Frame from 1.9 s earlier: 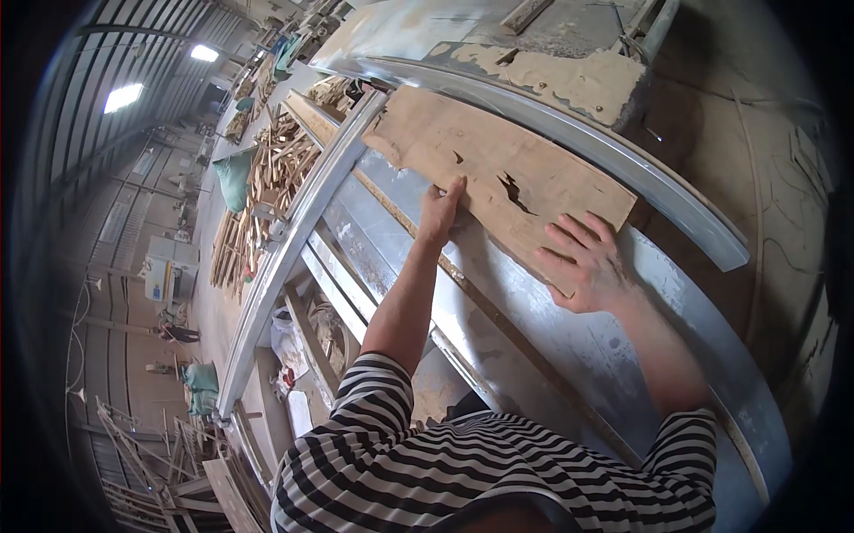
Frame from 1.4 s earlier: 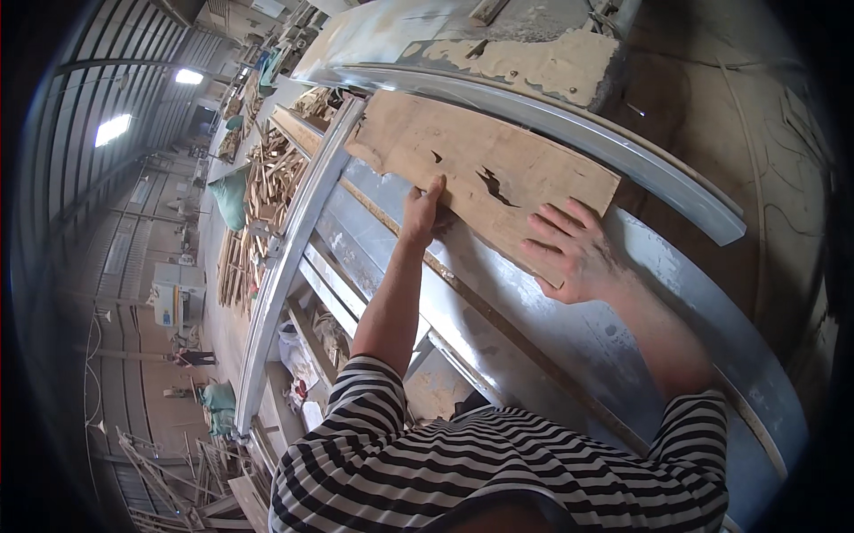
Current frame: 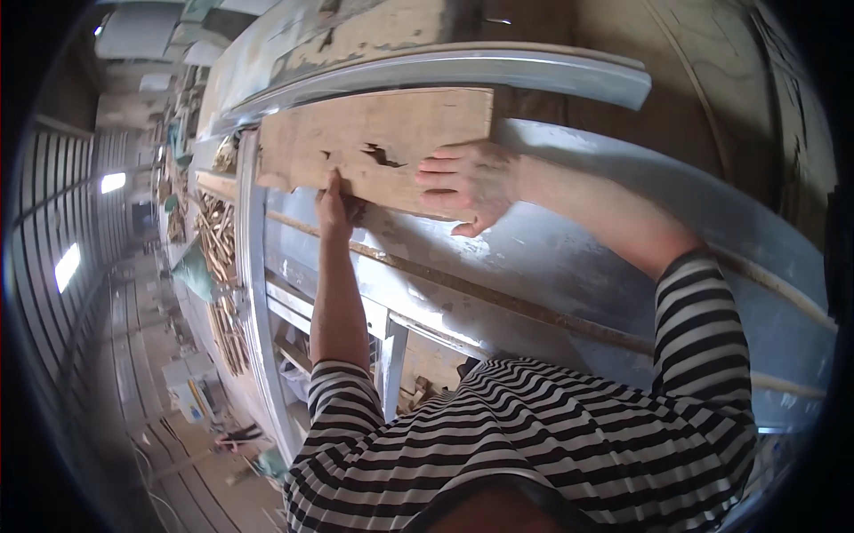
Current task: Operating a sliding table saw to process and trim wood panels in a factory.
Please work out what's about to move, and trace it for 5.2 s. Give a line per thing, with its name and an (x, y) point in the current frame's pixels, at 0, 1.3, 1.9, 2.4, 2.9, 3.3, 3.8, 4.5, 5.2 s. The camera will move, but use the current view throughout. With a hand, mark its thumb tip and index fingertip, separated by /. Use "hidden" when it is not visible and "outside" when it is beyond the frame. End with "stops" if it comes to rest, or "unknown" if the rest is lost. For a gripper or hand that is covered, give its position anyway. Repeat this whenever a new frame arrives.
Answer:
wooden plank with dark knot holes: (370, 147) (358, 150) (356, 150) (356, 151) (353, 152) (352, 154) stops
metal sliding saw table with crosscut fence: (380, 269) (372, 257) (365, 254) (361, 254) (358, 254) (355, 255) (352, 258) stops
left hand: (331, 171)/(350, 182) (418, 360)/(391, 361) (417, 359)/(390, 360) (415, 357)/(392, 365) (415, 356)/(388, 358) (413, 355)/(390, 362) stops
right hand: (458, 230)/(428, 197) (484, 212)/(450, 187) (485, 209)/(446, 188) (485, 209)/(446, 188) (482, 208)/(445, 187) (479, 208)/(441, 188) (477, 206)/(440, 187) stops

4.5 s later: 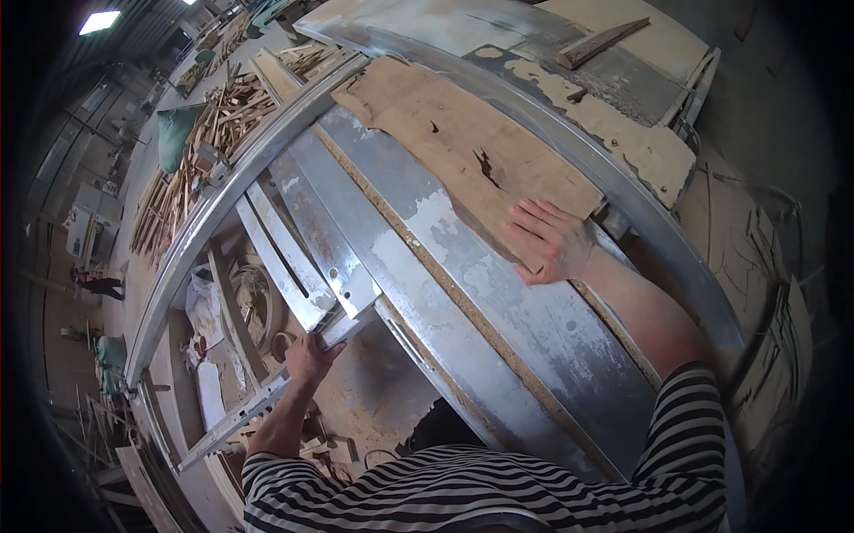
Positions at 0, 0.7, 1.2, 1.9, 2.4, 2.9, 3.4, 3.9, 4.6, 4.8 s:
wooden plank with dark knot holes: (466, 147) (466, 148) (467, 149) (472, 149) (471, 152) (477, 156) (480, 157) stops
metal sliding saw table with crosscut fence: (371, 223) (368, 221) (366, 221) (363, 215) (358, 215) stops
left hand: (343, 346)/(315, 345) (342, 346)/(314, 342) (341, 344)/(313, 342) (339, 341)/(311, 337) (337, 340)/(309, 335) (335, 339)/(307, 333) (333, 338)/(304, 328) (332, 336)/(303, 327) stops

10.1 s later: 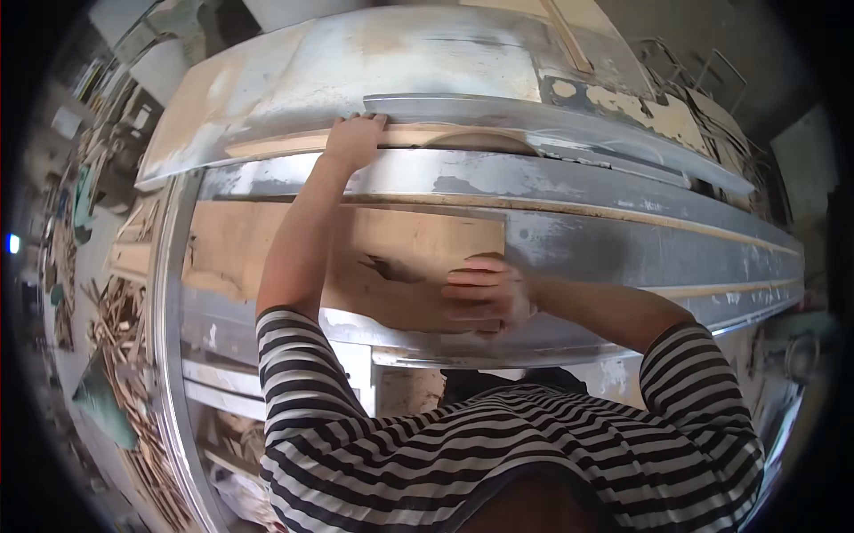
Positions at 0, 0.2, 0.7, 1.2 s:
wooden plank with dark knot holes: (350, 264) (348, 259) (352, 246) (327, 256)
thin wooden offcut strip: (358, 137) (350, 135) (289, 127) (196, 381)
left hand: (366, 134)/(374, 119) (354, 136)/(360, 127) (276, 132)/(283, 115) (163, 349)/(158, 343)
right hand: (482, 328)/(454, 313) (482, 332)/(456, 317) (500, 331)/(478, 305) (488, 321)/(468, 297)

